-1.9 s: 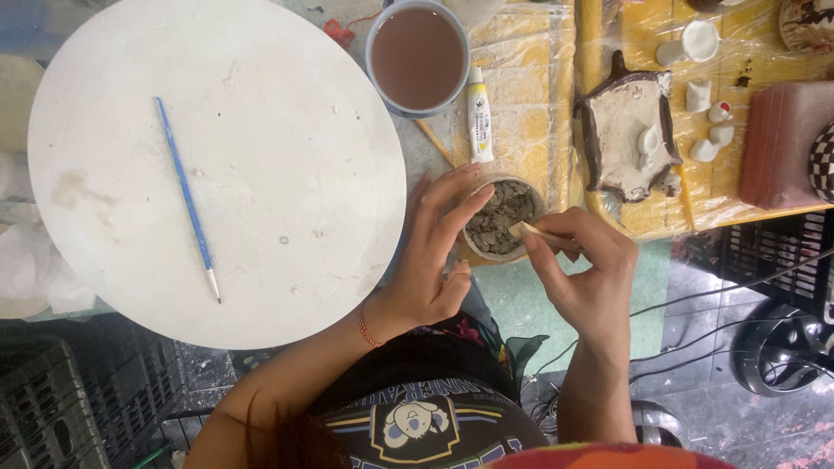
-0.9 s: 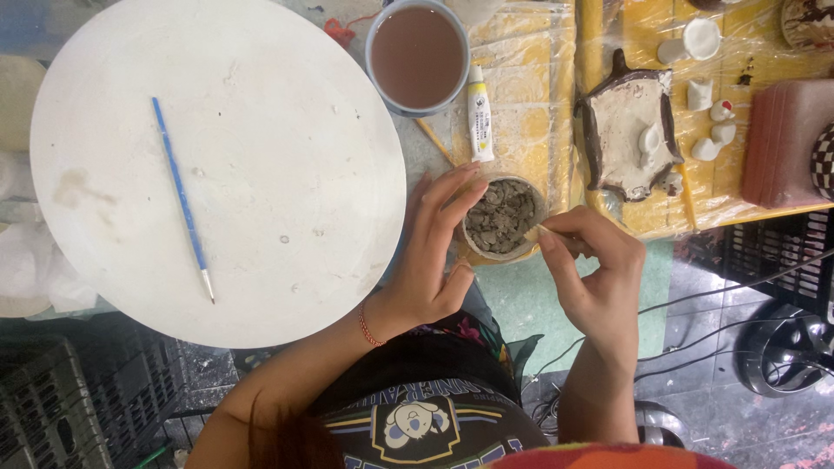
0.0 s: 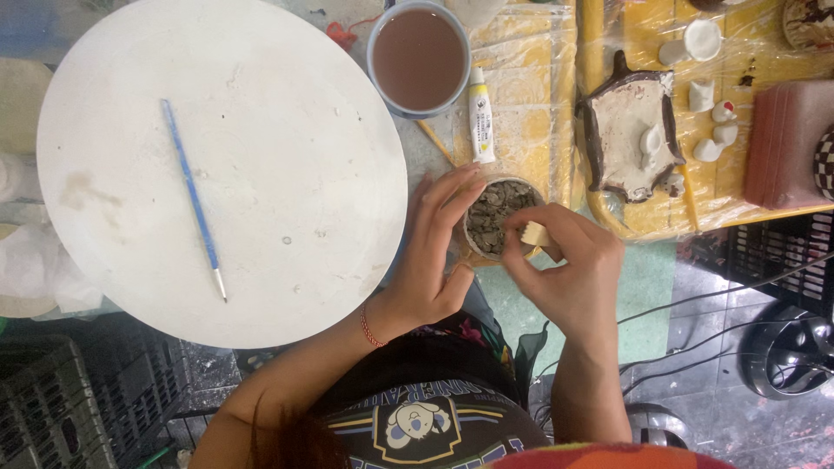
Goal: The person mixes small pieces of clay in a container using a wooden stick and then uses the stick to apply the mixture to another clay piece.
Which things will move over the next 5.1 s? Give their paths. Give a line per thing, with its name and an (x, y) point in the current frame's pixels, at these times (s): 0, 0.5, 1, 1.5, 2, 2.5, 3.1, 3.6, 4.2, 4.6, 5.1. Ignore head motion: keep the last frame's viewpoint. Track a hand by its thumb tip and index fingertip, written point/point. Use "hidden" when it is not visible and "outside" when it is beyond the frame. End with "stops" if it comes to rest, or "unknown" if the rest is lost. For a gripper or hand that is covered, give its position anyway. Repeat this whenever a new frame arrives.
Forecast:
flat wooden stick: (536, 236) (581, 255) (553, 247) (547, 224) (532, 225) (522, 244) (522, 244) (522, 221) (533, 221) (513, 250) (533, 240)
left hand: (463, 256)/(480, 183) (514, 272)/(486, 185) stops
right hand: (515, 233)/(516, 221) (602, 243)/(559, 208) (571, 229)/(553, 203) (558, 238)/(545, 185) (544, 241)/(528, 217) (532, 251)/(517, 240) (532, 247)/(525, 240) (544, 251)/(532, 216) (560, 266)/(545, 225) (554, 295)/(541, 270) (694, 254)/(614, 299)

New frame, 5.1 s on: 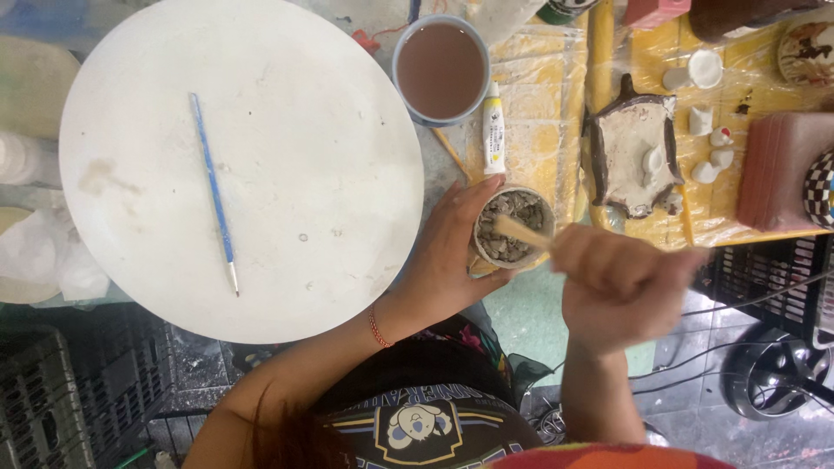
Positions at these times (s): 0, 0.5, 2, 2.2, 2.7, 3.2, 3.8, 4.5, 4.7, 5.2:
flat wooden stick: (545, 242) (581, 248) (541, 235) (545, 234) (525, 246) (532, 237) (523, 230) (520, 233) (519, 233) (528, 228)
left hand: (516, 276)/(497, 180) (517, 279)/(494, 180) (513, 275)/(489, 176) (517, 276)/(485, 175) stops
right hand: (706, 258)/(624, 301) (683, 279)/(603, 253) (553, 256)/(536, 204) (555, 257)/(539, 212) (537, 256)/(522, 241) (542, 241)/(539, 230) (540, 246)/(529, 219) (530, 243)/(530, 228) (531, 241)/(532, 227) (540, 244)/(542, 219)

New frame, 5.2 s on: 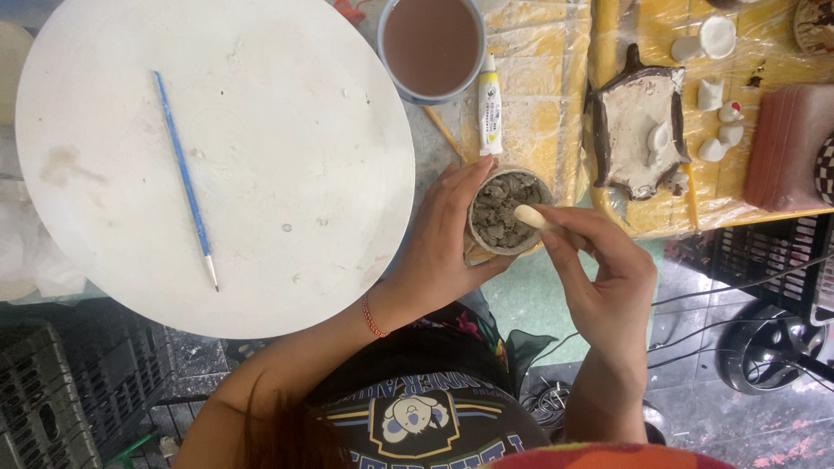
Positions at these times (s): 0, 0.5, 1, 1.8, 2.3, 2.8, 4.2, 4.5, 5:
flat wooden stick: (533, 219) (529, 218) (526, 225) (531, 228) (532, 229) (529, 231) (532, 213) (539, 211) (590, 234)
right hand: (545, 236)/(548, 209) (539, 233)/(544, 213) (533, 237)/(542, 222) (525, 235)/(541, 224) (528, 235)/(543, 227) (528, 236)/(543, 231) (528, 218)/(539, 209) (537, 220)/(549, 208) (787, 328)/(672, 306)

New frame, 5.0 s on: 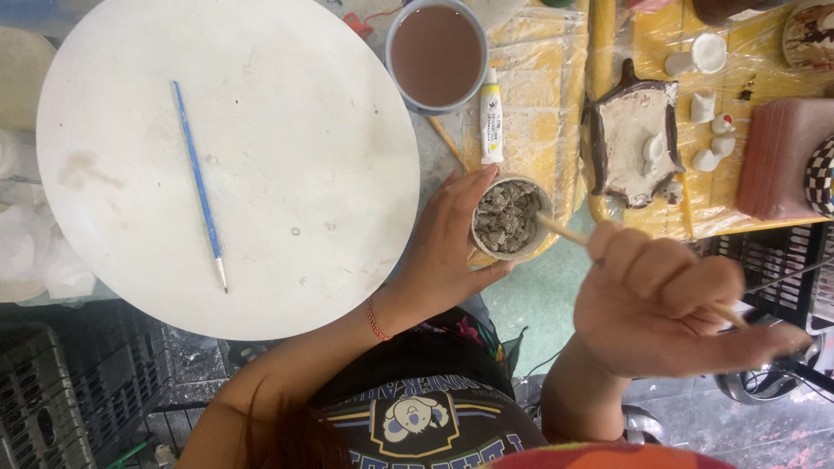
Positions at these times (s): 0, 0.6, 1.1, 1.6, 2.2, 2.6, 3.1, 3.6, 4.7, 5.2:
flat wooden stick: (589, 241) (605, 256) (549, 88) (543, 94) (586, 105) (542, 80) (610, 113) (571, 126) (599, 118) (561, 127)
small cup of clay pieces: (511, 216) (507, 216) (486, 208) (483, 194) (479, 181) (481, 180) (483, 178) (482, 176) stops
left hand: (511, 269)/(490, 170) (514, 267)/(487, 175) (505, 250)/(464, 172) (504, 237)/(445, 164) (499, 225)/(441, 165) (498, 229)/(444, 167) (503, 228)/(440, 165) (502, 227)/(438, 163) (499, 224)/(432, 161) (496, 222)/(429, 159)
right hand: (782, 331)/(671, 310) (771, 251)/(694, 254) (626, 66)/(588, 84) (623, 76)/(571, 97) (669, 100)/(624, 99) (617, 55)/(569, 76) (699, 99)/(651, 96) (672, 94)/(619, 103) (687, 108)/(643, 103) (648, 102)/(600, 113)

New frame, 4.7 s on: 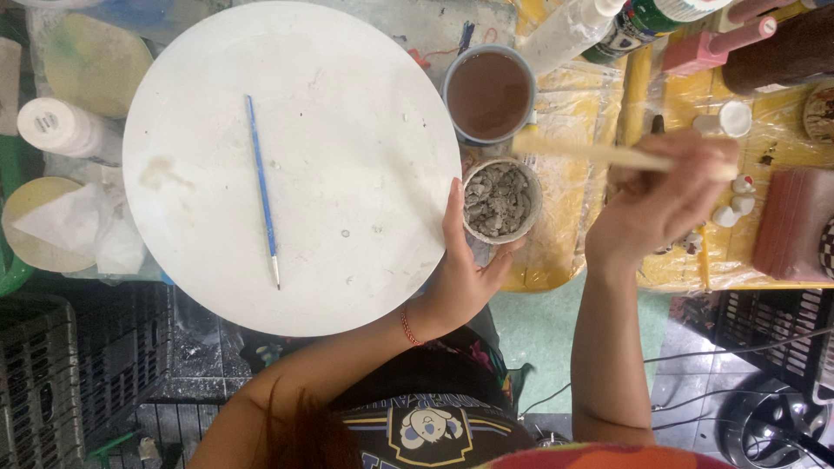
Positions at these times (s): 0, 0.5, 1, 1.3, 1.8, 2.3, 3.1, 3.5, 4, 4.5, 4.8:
flat wooden stick: (615, 155) (579, 161) (551, 112) (586, 165) (551, 112) (613, 124) (676, 184) (676, 184) (676, 184) (676, 184) (664, 181)
small cup of clay pieces: (500, 199) (498, 197) (495, 199) (495, 198) (496, 200) (497, 199) (489, 242) (497, 242) (503, 234) (513, 245) (515, 248)
blue mug of brown water: (489, 92) (489, 92) (489, 92) (489, 92) (489, 92) (489, 92) (486, 73) (566, 112) (592, 202) (589, 184) (595, 180)
left hand: (514, 248)/(455, 184) (512, 246)/(454, 182) (510, 247)/(451, 183) (512, 245)/(450, 184) (512, 245)/(452, 187) (510, 247)/(452, 192) (502, 290)/(495, 243) (508, 292)/(507, 252) (518, 279)/(514, 231) (517, 290)/(519, 246) (519, 290)/(506, 230)
right hand: (700, 153)/(659, 144) (665, 145)/(618, 151) (596, 103)/(567, 108) (679, 146)/(629, 147) (615, 98)/(577, 107) (686, 124)/(642, 120) (448, 141)/(505, 19) (514, 179)/(599, 70) (544, 243)/(618, 163) (560, 239)/(618, 138) (695, 175)/(650, 178)

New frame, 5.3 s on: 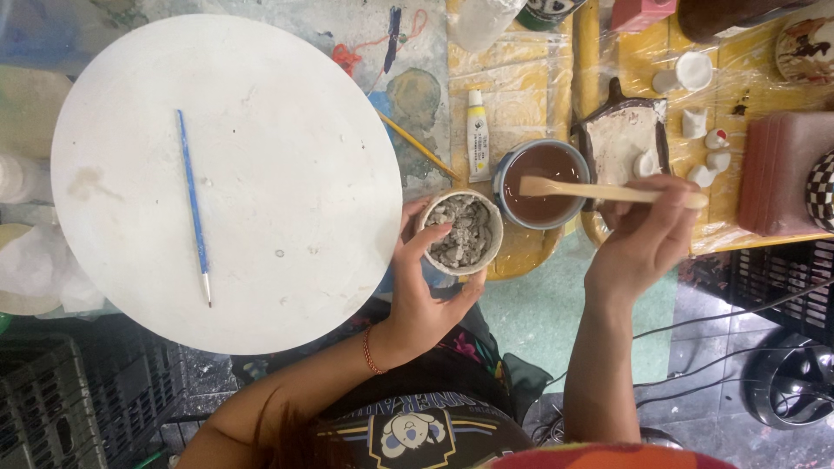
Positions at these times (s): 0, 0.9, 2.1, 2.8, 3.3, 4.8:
flat wooden stick: (607, 193) (570, 263) (590, 255) (622, 228) (613, 261) (554, 270)
small cup of clay pieces: (460, 232) (465, 227) (465, 227) (466, 225) (468, 229) (490, 255)
left hand: (483, 271)/(443, 225) (485, 271)/(444, 219) (488, 269)/(445, 214) (487, 268)/(445, 208) (491, 276)/(447, 214) (497, 307)/(484, 218)
right hand: (684, 196)/(640, 196) (641, 292)/(629, 268) (649, 294)/(637, 275) (668, 274)/(658, 253) (684, 304)/(678, 281) (604, 289)/(587, 270)

